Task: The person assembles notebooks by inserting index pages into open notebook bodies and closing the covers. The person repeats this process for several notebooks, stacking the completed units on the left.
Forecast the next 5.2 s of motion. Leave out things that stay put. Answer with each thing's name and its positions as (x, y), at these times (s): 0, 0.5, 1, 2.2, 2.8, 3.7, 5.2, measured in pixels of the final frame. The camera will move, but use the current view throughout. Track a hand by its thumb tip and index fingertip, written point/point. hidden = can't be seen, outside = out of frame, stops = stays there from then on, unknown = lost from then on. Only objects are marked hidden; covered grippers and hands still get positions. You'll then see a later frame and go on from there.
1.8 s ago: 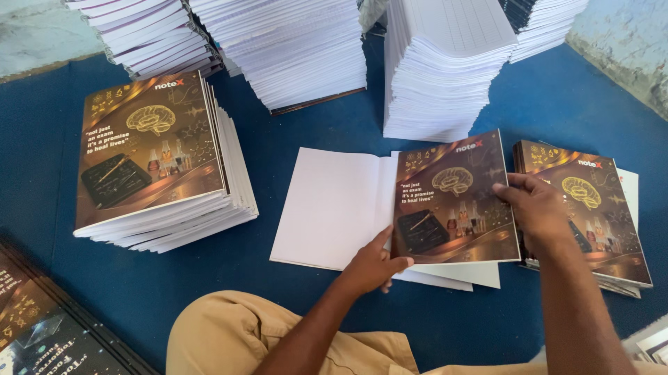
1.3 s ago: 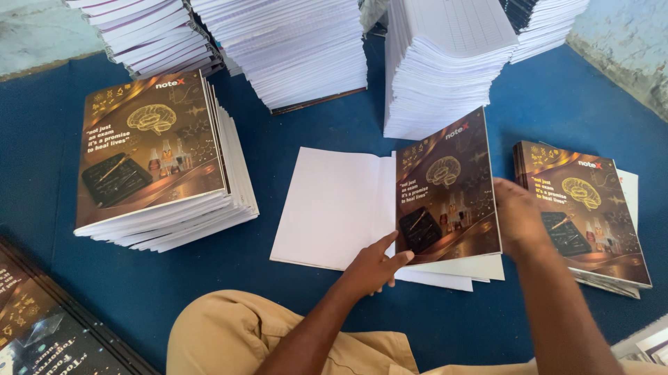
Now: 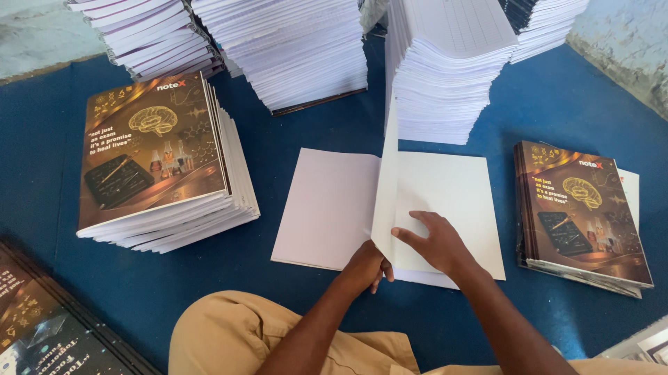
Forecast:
brown noteX notebook cover: (430, 211) (411, 205) (407, 205) (397, 209) stops
left hand: (389, 237)/(394, 259) (366, 226)/(368, 244) (319, 195)/(339, 204) (320, 226)/(308, 203) (340, 233)/(313, 211) (335, 236)/(322, 214) (383, 110)/(376, 97)
right hand: (394, 233)/(415, 216) (388, 244)/(412, 218) (387, 250)/(410, 220) (387, 254)/(409, 221) (389, 255)/(408, 221) (395, 243)/(410, 215) (393, 245)/(408, 217)

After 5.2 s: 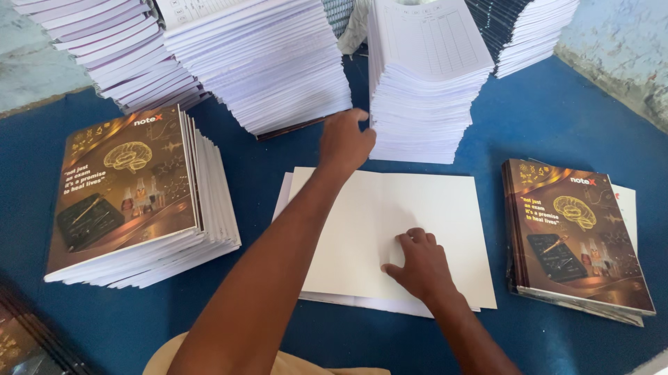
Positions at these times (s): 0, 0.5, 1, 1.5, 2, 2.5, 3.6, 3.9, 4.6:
brown noteX notebook cover: (388, 235) (399, 236) (407, 236) (408, 232) (403, 232) (396, 234) (396, 233) (394, 233) (369, 244)
bundle of white index pages: (431, 36) (431, 36) (429, 39) (433, 40) (434, 46) (431, 60) (432, 74) (428, 93) (416, 162)
left hand: (370, 132)/(363, 118) (383, 86)/(377, 81) (394, 56)/(381, 69) (385, 62)/(375, 61) (385, 66)/(373, 71) (381, 91)/(382, 101) (400, 116)/(399, 111) (390, 145)/(391, 141) (377, 222)/(381, 213)

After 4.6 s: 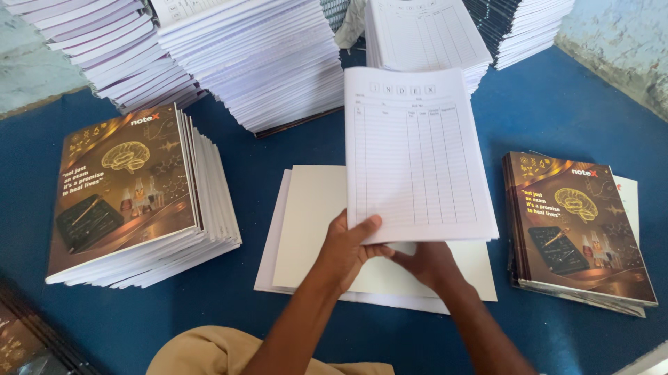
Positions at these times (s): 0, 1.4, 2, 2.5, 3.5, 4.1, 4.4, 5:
brown noteX notebook cover: (371, 237) (351, 236) (351, 236) (358, 236) (351, 234) (351, 231) (352, 228) (352, 225)
bundle of white index pages: (415, 154) (430, 225) (447, 228) stops
left hand: (378, 215)/(382, 206) (394, 268)/(395, 257) (407, 286)/(383, 255) (408, 293)/(387, 262) (403, 286)/(386, 254) (361, 254)/(361, 241) (305, 241)/(281, 230) (292, 227)/(285, 224)
right hand: (386, 257)/(394, 228) (453, 247)/(455, 231) (469, 251)/(476, 234) (465, 257)/(474, 244) (463, 254)/(468, 241) (465, 254)/(466, 245) (466, 253)/(469, 244) (466, 252)/(468, 239)

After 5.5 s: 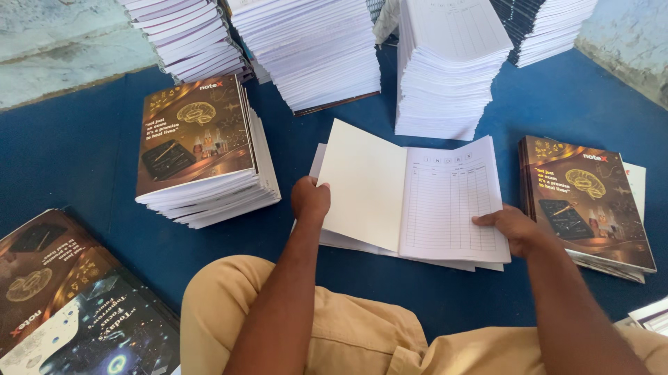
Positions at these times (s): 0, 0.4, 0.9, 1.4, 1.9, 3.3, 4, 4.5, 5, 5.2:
brown noteX notebook cover: (374, 190) (374, 186) (375, 183) (386, 179) (394, 183) (436, 190) (445, 197) (443, 202) (439, 198) (439, 198)
bundle of white index pages: (453, 201) (453, 202) (453, 202) (450, 202) (442, 202) (465, 229) hidden hidden hidden hidden
left hand: (326, 185)/(321, 186) (335, 178)/(328, 177) (343, 175)/(340, 174) (374, 180)/(373, 168) (381, 161)/(390, 173) (396, 220)/(398, 207) (400, 234)/(405, 212) (404, 231)/(405, 211) (396, 203)/(400, 203) (407, 208)/(409, 213)
right hand: (474, 219)/(479, 210) (474, 220)/(479, 211) (475, 219)/(480, 210) (469, 219)/(474, 210) (463, 219)/(469, 209) (466, 214)/(462, 215) (492, 191)/(474, 207) (463, 212)/(464, 215) (462, 210)/(462, 219) (461, 207)/(461, 213)

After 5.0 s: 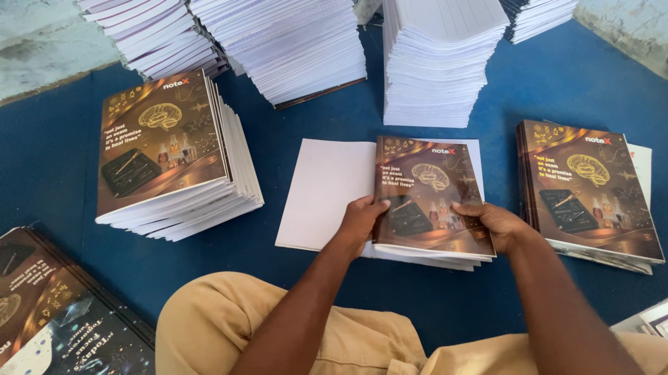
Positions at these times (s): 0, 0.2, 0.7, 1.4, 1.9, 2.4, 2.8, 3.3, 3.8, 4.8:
brown noteX notebook cover: (431, 195) (431, 195) (429, 192) (427, 176) (436, 163) (447, 149) (441, 155) (451, 160) stops
left hand: (386, 203)/(391, 201) (397, 209)/(400, 212) (399, 214)/(398, 207) (395, 204)/(394, 191) (396, 210)/(395, 200) (396, 206)/(391, 197) (389, 194)/(388, 182) (394, 193)/(393, 177) (393, 190)/(393, 180) (394, 193)/(396, 184)
right hand: (455, 206)/(457, 215) (455, 203)/(455, 209) (448, 204)/(452, 210) (452, 189)/(456, 184) (459, 189)/(467, 174) (461, 180)/(466, 157) (459, 182)/(466, 161) (460, 189)/(459, 176) stops

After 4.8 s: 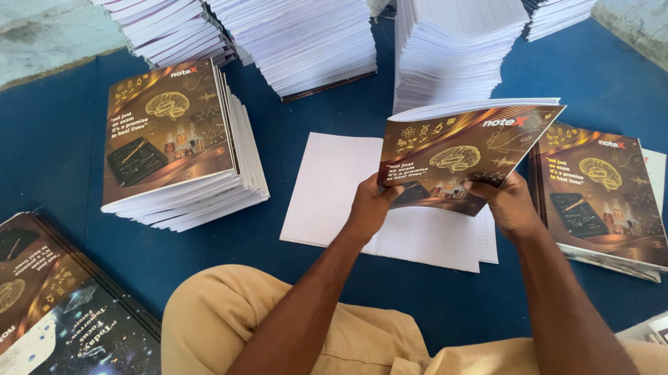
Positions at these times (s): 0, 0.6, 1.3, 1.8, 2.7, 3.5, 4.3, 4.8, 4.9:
brown noteX notebook cover: (462, 156) (437, 157) (434, 169) (443, 165) (402, 120) (216, 55) (157, 120) (165, 125) (168, 126)
left hand: (402, 188)/(405, 179) (394, 185)/(396, 176) (405, 195)/(403, 184) (398, 194)/(396, 183) (361, 158)/(357, 146) (170, 113)/(159, 108) (122, 164)/(118, 156) (135, 163)/(130, 158) (138, 164)/(128, 163)
right hand: (467, 186)/(468, 172) (465, 185)/(467, 165) (464, 183)/(466, 168) (469, 178)/(473, 165) (469, 178)/(447, 192) (442, 195)/(442, 205) (435, 203)/(438, 203) stops

